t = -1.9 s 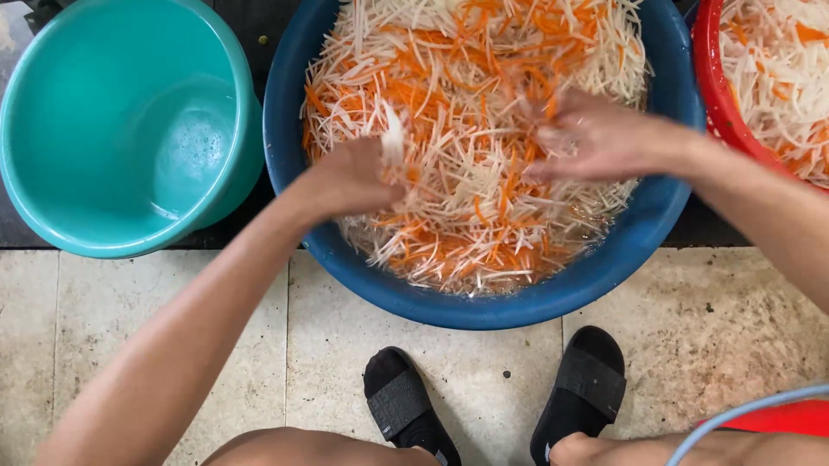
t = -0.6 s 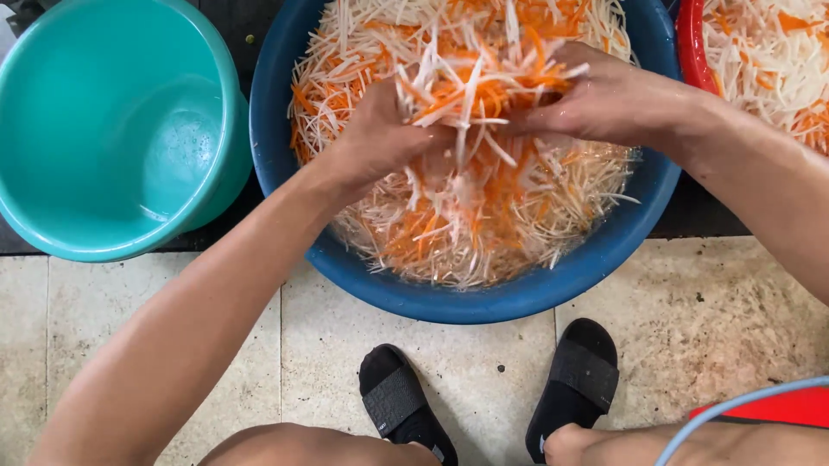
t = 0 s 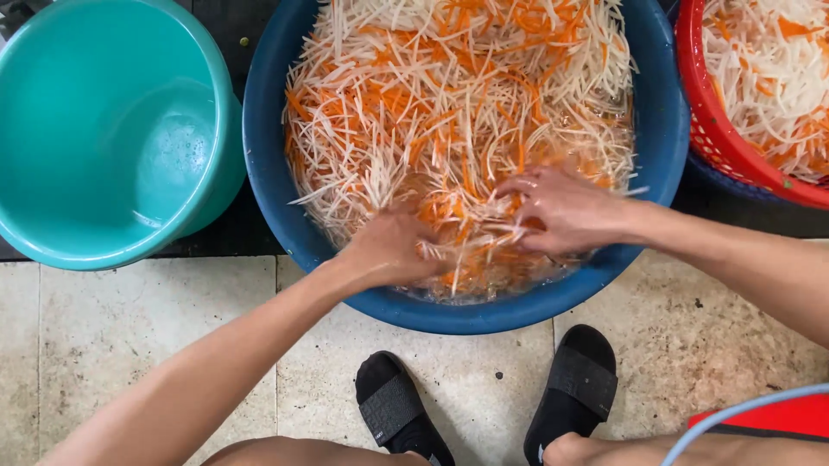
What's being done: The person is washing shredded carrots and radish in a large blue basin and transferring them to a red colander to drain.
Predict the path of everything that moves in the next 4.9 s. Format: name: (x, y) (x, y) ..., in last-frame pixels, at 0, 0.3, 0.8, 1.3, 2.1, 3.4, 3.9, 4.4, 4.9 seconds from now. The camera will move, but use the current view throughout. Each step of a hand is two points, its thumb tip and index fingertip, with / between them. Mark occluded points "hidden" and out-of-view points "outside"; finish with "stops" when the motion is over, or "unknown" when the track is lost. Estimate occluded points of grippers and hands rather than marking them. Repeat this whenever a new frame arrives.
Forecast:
bunch of shredded carrot and radish: (469, 233) (474, 235) (472, 230) (477, 209) (510, 87) (503, 60) (500, 65) (499, 69) (638, 12)
left hand: (449, 270)/(432, 234) (468, 290)/(433, 197) (428, 254)/(392, 215) (481, 257)/(466, 195) (517, 77)/(522, 38) (514, 56)/outside (505, 61)/outside (504, 76)/outside outside
right hand: (518, 255)/(521, 240) (516, 276)/(493, 201) (551, 209)/(548, 148) (490, 226)/(487, 219) (534, 13)/(497, 13) outside outside outside outside

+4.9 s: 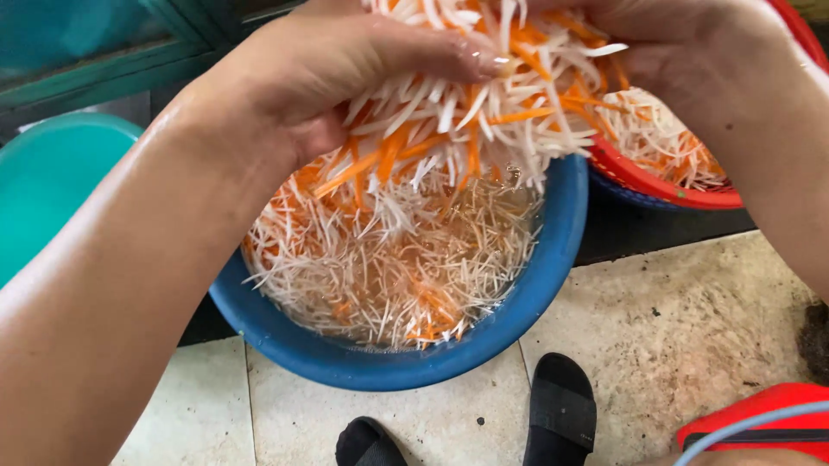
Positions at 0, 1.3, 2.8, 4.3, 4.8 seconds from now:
bunch of shredded carrot and radish: (466, 97) (695, 62) hidden hidden hidden
left hand: (488, 65)/(494, 31) (703, 89)/(655, 24) (478, 156)/(475, 142) (333, 229)/(308, 211) (370, 311)/(372, 280)
right hand: (498, 40)/(468, 38) (735, 71)/(720, 32) (684, 109)/(679, 93) (410, 207)/(386, 150) (457, 277)/(424, 266)

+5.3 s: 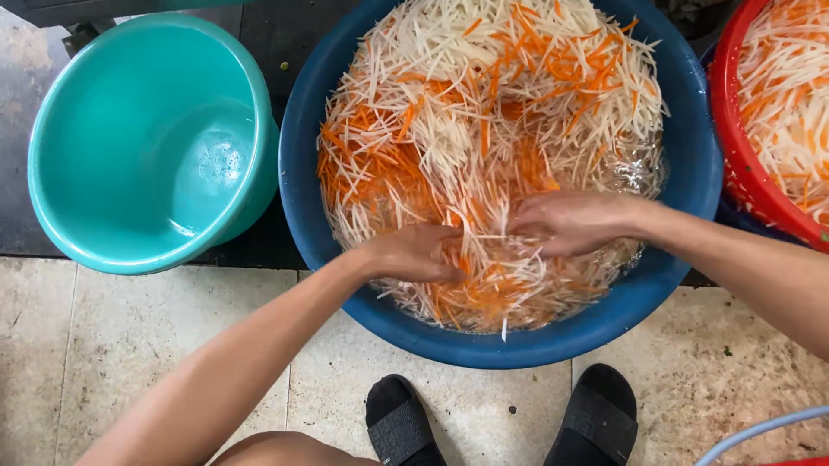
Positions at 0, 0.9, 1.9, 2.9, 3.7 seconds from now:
bunch of shredded carrot and radish: (490, 252) (487, 259) (511, 136) (502, 247) (500, 189)
left hand: (462, 276)/(452, 220) (467, 322)/(471, 229) (495, 179)/(465, 94) (490, 290)/(463, 238) (446, 203)/(442, 198)
right hand: (526, 259)/(507, 227) (529, 299)/(491, 231) (539, 187)/(520, 111) (540, 250)/(522, 218) (563, 182)/(537, 151)

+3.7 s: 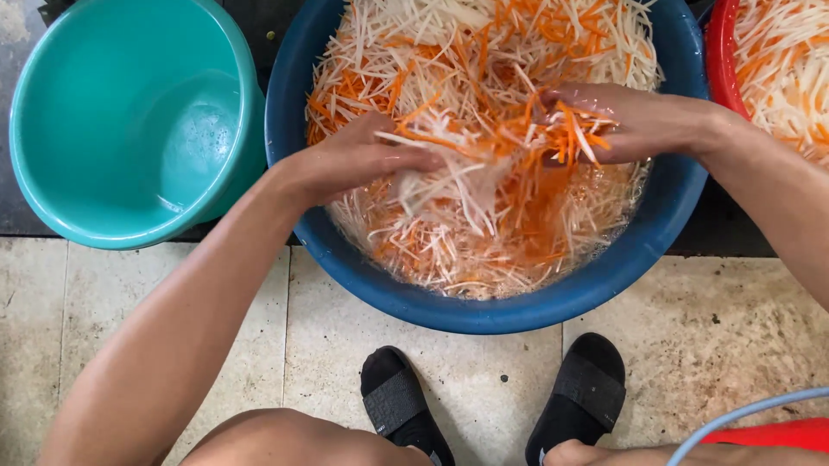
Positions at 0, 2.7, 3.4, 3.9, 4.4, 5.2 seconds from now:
bunch of shredded carrot and radish: (492, 155) (535, 62) (518, 33) outside outside outside
left hand: (437, 169)/(433, 166) (537, 54)/outside (525, 100)/outside (819, 1)/outside outside outside

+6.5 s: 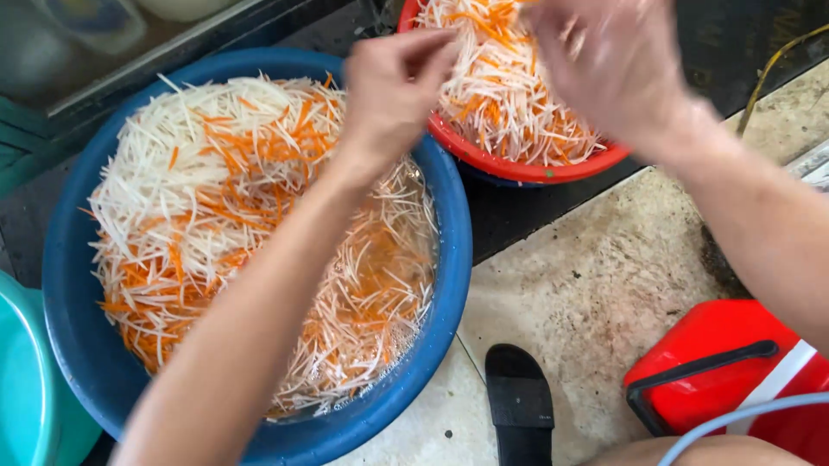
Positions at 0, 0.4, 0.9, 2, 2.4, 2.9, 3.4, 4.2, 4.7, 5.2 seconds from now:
left hand: (459, 50)/(459, 32) (317, 251)/(324, 241) (317, 272)/(327, 254) (266, 284)/(276, 274) (261, 294)/(268, 284) (282, 303)/(259, 285) (223, 299)/(198, 270) (239, 316)/(216, 309) (255, 281)/(237, 253) (312, 367)/(288, 310)

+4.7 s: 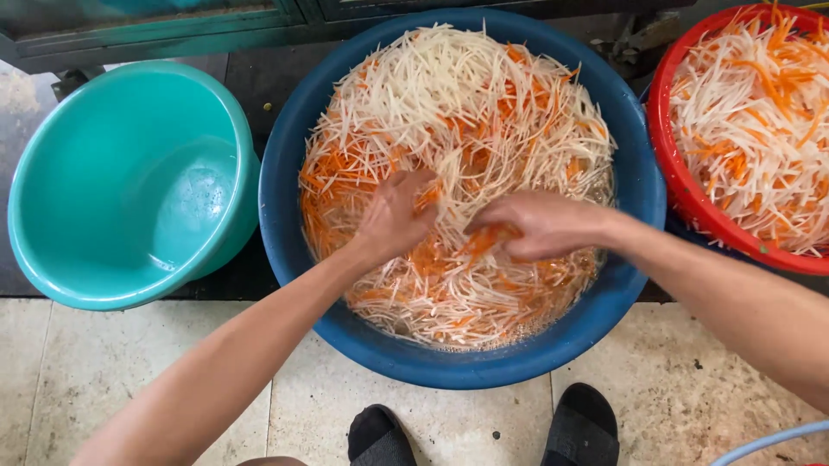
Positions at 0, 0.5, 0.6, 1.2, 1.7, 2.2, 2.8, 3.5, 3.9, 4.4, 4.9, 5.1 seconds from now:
bunch of shredded carrot and radish: hidden hidden hidden (462, 271) (461, 185) (464, 292) (456, 194) (448, 268) (471, 266) (474, 258) (504, 163) (502, 150)
left hand: (430, 207)/(424, 177) (429, 304)/(429, 248) (430, 307)/(428, 248) (430, 273)/(426, 254) (442, 209)/(433, 170) (449, 341)/(425, 256) (439, 235)/(399, 183) (439, 288)/(426, 232) (440, 332)/(394, 246) (463, 287)/(446, 220) (484, 181)/(492, 105) (479, 149)/(495, 118)
right hand: (505, 241)/(466, 228) (483, 280)/(471, 231) (487, 301)/(461, 252) (504, 265)/(507, 257) (488, 204)/(475, 159) (519, 315)/(487, 266) (482, 225)/(464, 188) (464, 270)/(443, 231) (518, 286)/(526, 185) (483, 257)/(471, 256) (521, 135)/(502, 139) (525, 89)/(503, 95)

